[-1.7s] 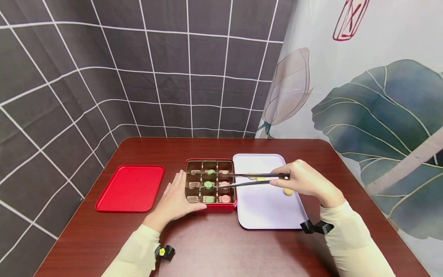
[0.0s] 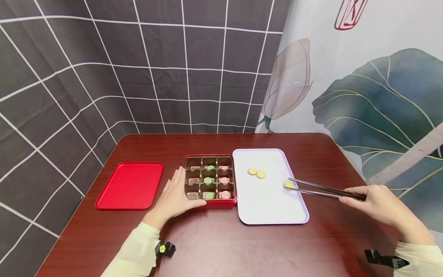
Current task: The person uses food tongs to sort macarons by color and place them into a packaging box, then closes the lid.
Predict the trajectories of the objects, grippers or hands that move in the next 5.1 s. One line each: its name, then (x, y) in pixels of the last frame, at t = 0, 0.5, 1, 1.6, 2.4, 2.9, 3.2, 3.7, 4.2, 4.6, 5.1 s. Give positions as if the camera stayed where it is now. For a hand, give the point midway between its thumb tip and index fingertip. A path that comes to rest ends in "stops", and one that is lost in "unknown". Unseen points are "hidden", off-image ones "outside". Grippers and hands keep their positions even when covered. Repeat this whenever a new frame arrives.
black metal food tongs: (325, 192) (325, 192) (324, 192) (324, 193) (316, 190) (302, 182) (289, 176) (272, 168) (257, 163) (246, 160) (235, 159)
yellow macaron: (289, 185) (289, 185) (289, 185) (288, 185) (280, 182) (266, 176) (253, 172) (237, 166) (223, 163) (213, 161) (203, 162)
right hand: (347, 198) (347, 200) (346, 200) (344, 202) (337, 196) (322, 189) (309, 183) (291, 174) (276, 166) (264, 162) (252, 160)

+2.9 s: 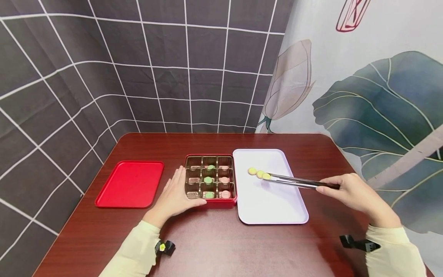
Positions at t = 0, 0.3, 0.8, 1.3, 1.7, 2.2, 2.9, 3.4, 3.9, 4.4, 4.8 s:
black metal food tongs: (302, 182) (289, 176) (272, 168) (257, 163) (246, 160) (235, 158) (222, 157) (218, 157) (215, 157) stops
yellow macaron: (266, 176) (253, 172) (237, 166) (224, 162) (214, 161) (204, 161) (195, 161) (193, 162) (193, 163) stops
right hand: (321, 190) (309, 184) (291, 174) (277, 166) (265, 162) (253, 160) (239, 156) (234, 157) (231, 156) stops

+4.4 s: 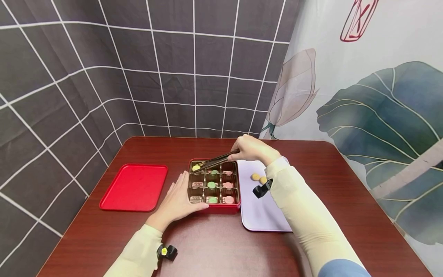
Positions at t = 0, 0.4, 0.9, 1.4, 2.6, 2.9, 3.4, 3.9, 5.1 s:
black metal food tongs: (217, 161) (216, 162) (217, 161) (231, 161) (288, 169) (298, 172) (299, 179) (297, 181) (294, 181)
right hand: (233, 160) (232, 161) (233, 161) (248, 162) (307, 176) (318, 178) (320, 182) (315, 184) (313, 186)

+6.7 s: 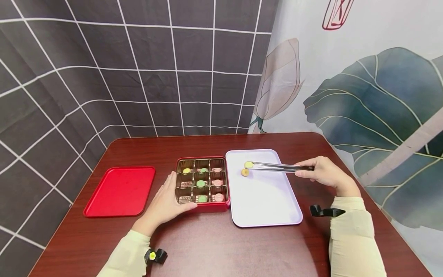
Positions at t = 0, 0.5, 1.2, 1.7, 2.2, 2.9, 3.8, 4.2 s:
black metal food tongs: (281, 167) (274, 165) (255, 168) (236, 172) (223, 173) (211, 173) stops
yellow macaron: (248, 165) (241, 163) (222, 167) (205, 174) (192, 178) (184, 180) (185, 185) (185, 185)
right hand: (298, 173) (291, 172) (273, 172) (254, 174) (240, 174) (228, 173) stops

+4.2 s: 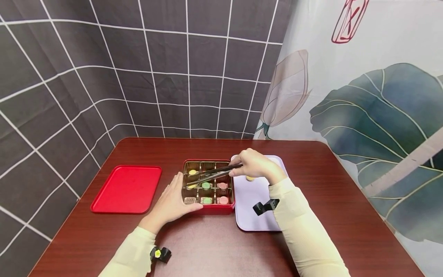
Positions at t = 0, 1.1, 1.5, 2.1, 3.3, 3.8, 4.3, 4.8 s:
black metal food tongs: (215, 173) (261, 168) (275, 173) (280, 179) (279, 179) (278, 179) (278, 179) (276, 174)
yellow macaron: (250, 178) (250, 178) (250, 178) (250, 178) (250, 176) (250, 175) (249, 175) (245, 171)
right hand: (233, 174) (279, 174) (291, 179) (298, 185) (296, 186) (296, 185) (296, 185) (293, 181)

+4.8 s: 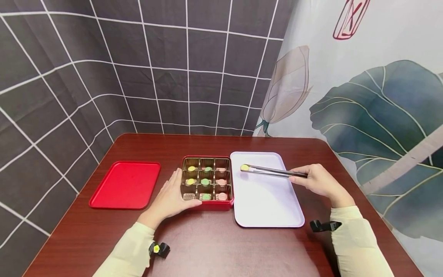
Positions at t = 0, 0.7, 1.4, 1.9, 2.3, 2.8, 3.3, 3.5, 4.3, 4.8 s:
black metal food tongs: (276, 172) (261, 170) (237, 177) (226, 183) (222, 185) (217, 186) (214, 185) (213, 185) (219, 178) (255, 167)
yellow macaron: (244, 168) (229, 168) (205, 178) (193, 185) (190, 191) (186, 193) (185, 194) (185, 194) (189, 197) (189, 197)
right hand: (292, 179) (280, 177) (256, 181) (245, 185) (240, 187) (234, 187) (231, 187) (231, 186) (239, 180) (277, 173)

